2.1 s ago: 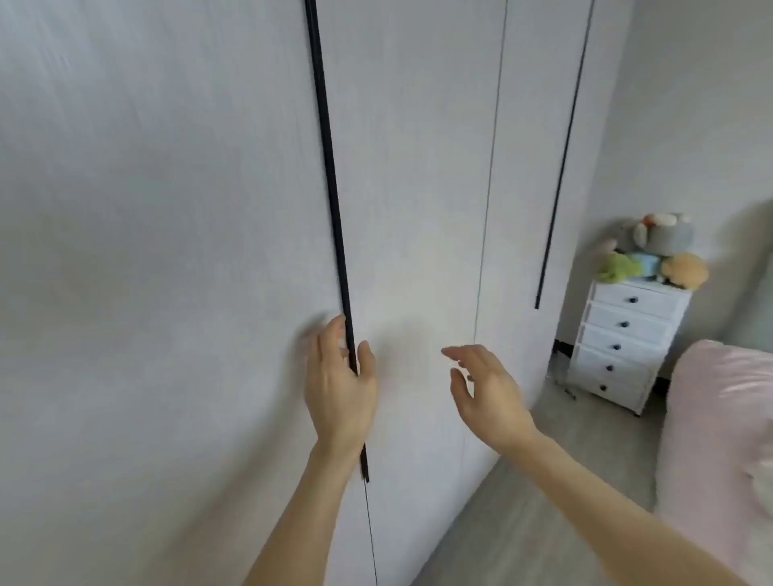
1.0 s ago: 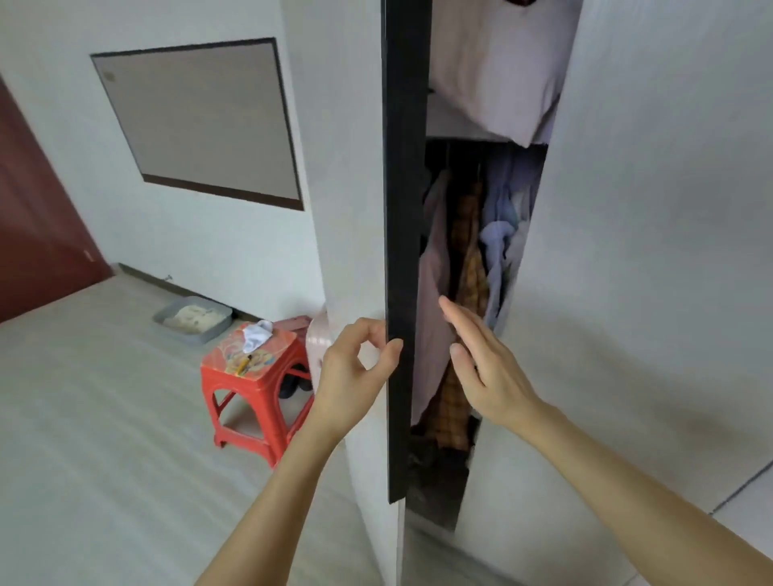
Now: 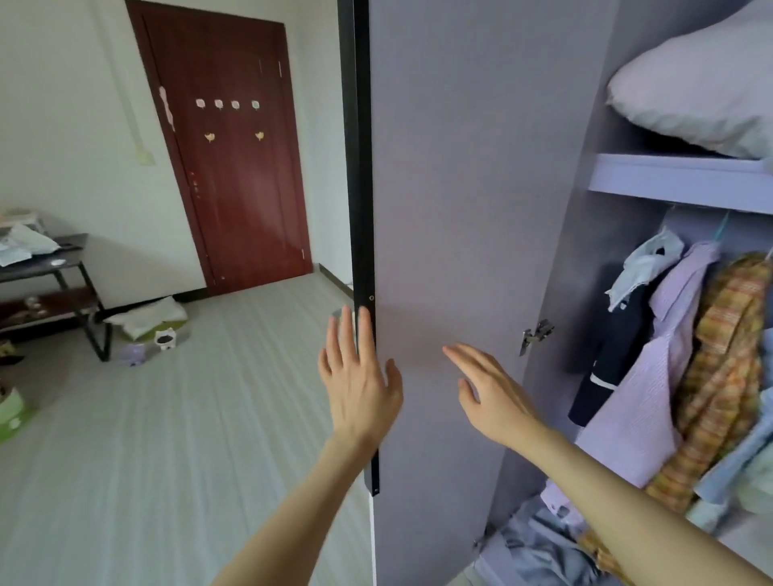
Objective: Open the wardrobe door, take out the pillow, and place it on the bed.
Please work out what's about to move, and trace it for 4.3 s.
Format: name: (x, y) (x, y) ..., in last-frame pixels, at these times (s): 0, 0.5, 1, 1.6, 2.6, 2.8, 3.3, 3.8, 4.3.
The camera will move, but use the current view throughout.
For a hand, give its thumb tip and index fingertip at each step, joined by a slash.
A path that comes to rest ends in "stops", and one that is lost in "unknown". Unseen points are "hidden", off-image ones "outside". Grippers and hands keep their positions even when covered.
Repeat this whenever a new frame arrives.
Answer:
pale pink pillow with bow patch: (707, 91) (707, 91) (707, 91) (707, 91) (707, 91) (707, 91) (707, 91) outside outside
left hand: (388, 362)/(363, 310) (647, 397)/(652, 362) outside outside unknown
right hand: (461, 374)/(444, 342) outside/(763, 413) outside outside unknown

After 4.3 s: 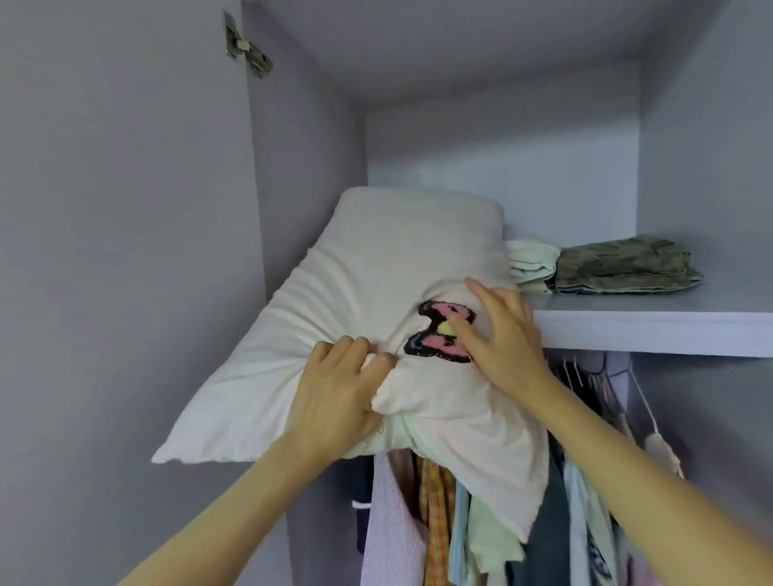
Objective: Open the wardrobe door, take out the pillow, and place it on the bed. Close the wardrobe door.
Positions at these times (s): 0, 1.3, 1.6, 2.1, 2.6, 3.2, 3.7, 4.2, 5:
wardrobe door with long black handle: (121, 278) (121, 278) (121, 278) (121, 278) (121, 278) (121, 278) (124, 495) (149, 544) (377, 392)
pale pink pillow with bow patch: (386, 332) (417, 355) (422, 404) outside hidden hidden hidden hidden hidden
left hand: (371, 391)/(383, 362) (392, 301)/(391, 313) (382, 362)/(396, 354) outside unknown
right hand: (445, 312)/(463, 277) (484, 370)/(485, 359) (458, 357)/(470, 322) outside unknown

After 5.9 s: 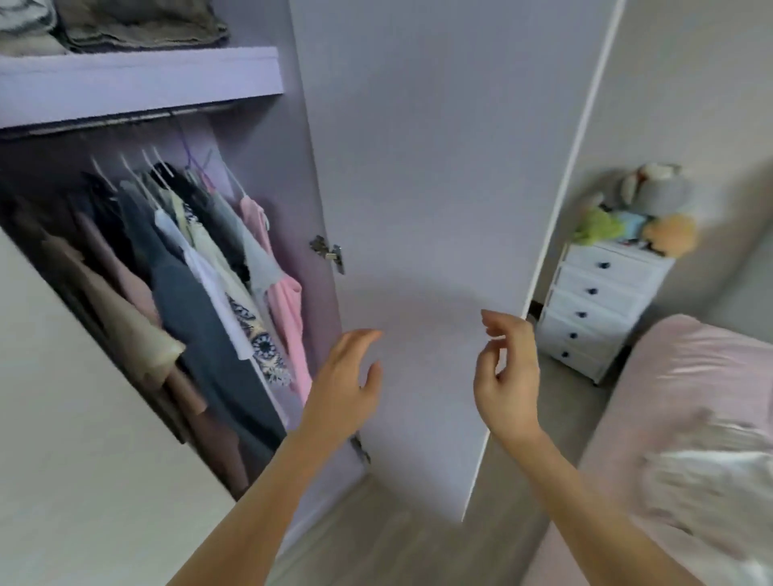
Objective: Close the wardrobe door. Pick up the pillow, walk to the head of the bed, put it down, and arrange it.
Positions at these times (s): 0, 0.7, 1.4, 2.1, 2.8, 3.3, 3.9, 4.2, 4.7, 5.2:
wardrobe door with long black handle: (85, 447) (85, 447) outside outside outside hidden hidden hidden hidden hidden
plain pale wardrobe door: (429, 230) (330, 276) (195, 173) (207, 169) (180, 283) hidden hidden hidden hidden hidden
left hand: (374, 362)/(378, 334) (302, 336)/(288, 280) (59, 279)/(43, 273) (80, 285)/(17, 262) outside unknown
right hand: (494, 342)/(482, 313) (355, 393)/(348, 336) (181, 341)/(123, 305) (201, 323)/(136, 287) (83, 490)/(42, 498) unknown

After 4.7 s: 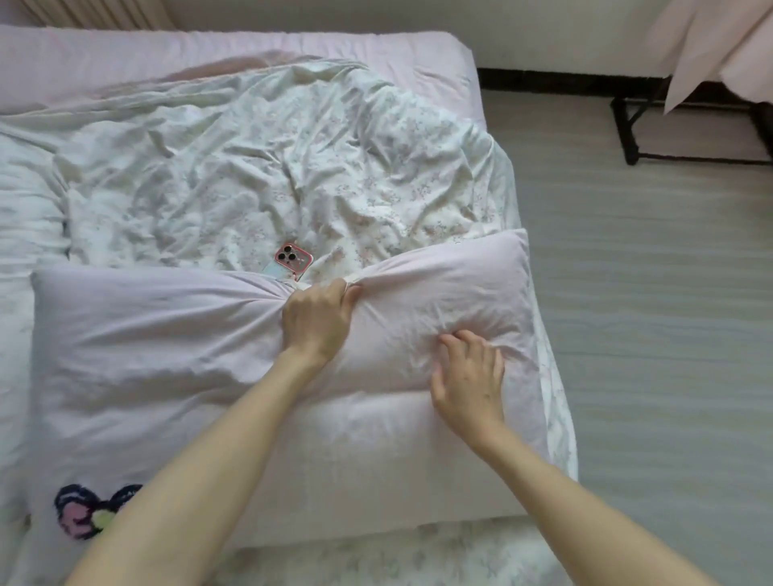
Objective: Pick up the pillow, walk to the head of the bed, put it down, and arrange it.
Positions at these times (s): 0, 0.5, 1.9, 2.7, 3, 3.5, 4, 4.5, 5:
pale pink pillow with bow patch: (290, 399) (282, 532) outside outside outside outside outside outside outside
left hand: (356, 287)/(335, 308) (519, 514)/(439, 504) outside outside outside outside outside outside outside
right hand: (438, 369)/(440, 341) (529, 496)/(522, 382) outside outside outside outside outside outside outside

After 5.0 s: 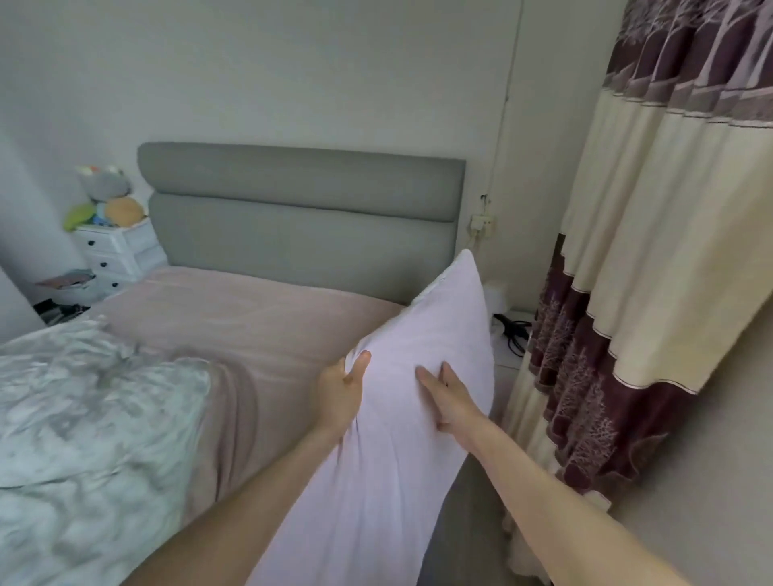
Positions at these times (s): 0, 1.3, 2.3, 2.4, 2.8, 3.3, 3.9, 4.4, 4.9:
pale pink pillow with bow patch: (386, 447) (328, 319) (329, 339) (326, 340) (330, 331) (334, 332) (332, 316) stops
left hand: (366, 349)/(370, 371) (319, 308)/(310, 321) (363, 339)/(368, 356) (362, 337)/(363, 357) (372, 322)/(359, 332) (388, 330)/(361, 338) (410, 343)/(389, 340) (368, 439)/(347, 459) outside
right hand: (420, 358)/(444, 357) (361, 275)/(358, 275) (394, 281)/(396, 285) (397, 284)/(398, 288) (397, 280)/(401, 283) (412, 285)/(412, 281) (416, 311)/(405, 306) (357, 386)/(349, 400) outside

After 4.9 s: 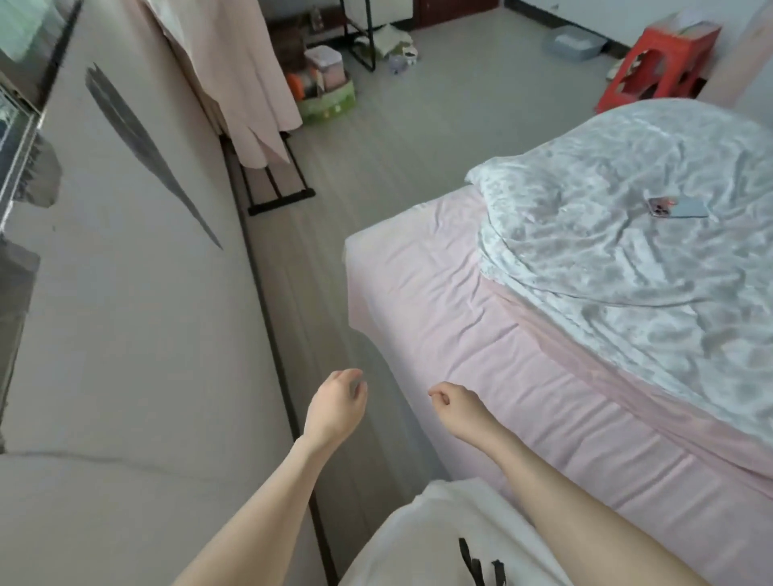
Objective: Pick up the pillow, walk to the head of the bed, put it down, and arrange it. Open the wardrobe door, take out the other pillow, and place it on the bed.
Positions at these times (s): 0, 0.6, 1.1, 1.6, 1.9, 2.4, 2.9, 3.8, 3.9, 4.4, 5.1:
left hand: (360, 385)/(365, 385) (290, 114)/(293, 118) (295, 14)/(298, 19) outside outside outside outside outside outside outside outside
right hand: (443, 398)/(438, 405) (342, 134)/(337, 141) (352, 46)/(350, 50) outside outside outside outside outside outside outside outside

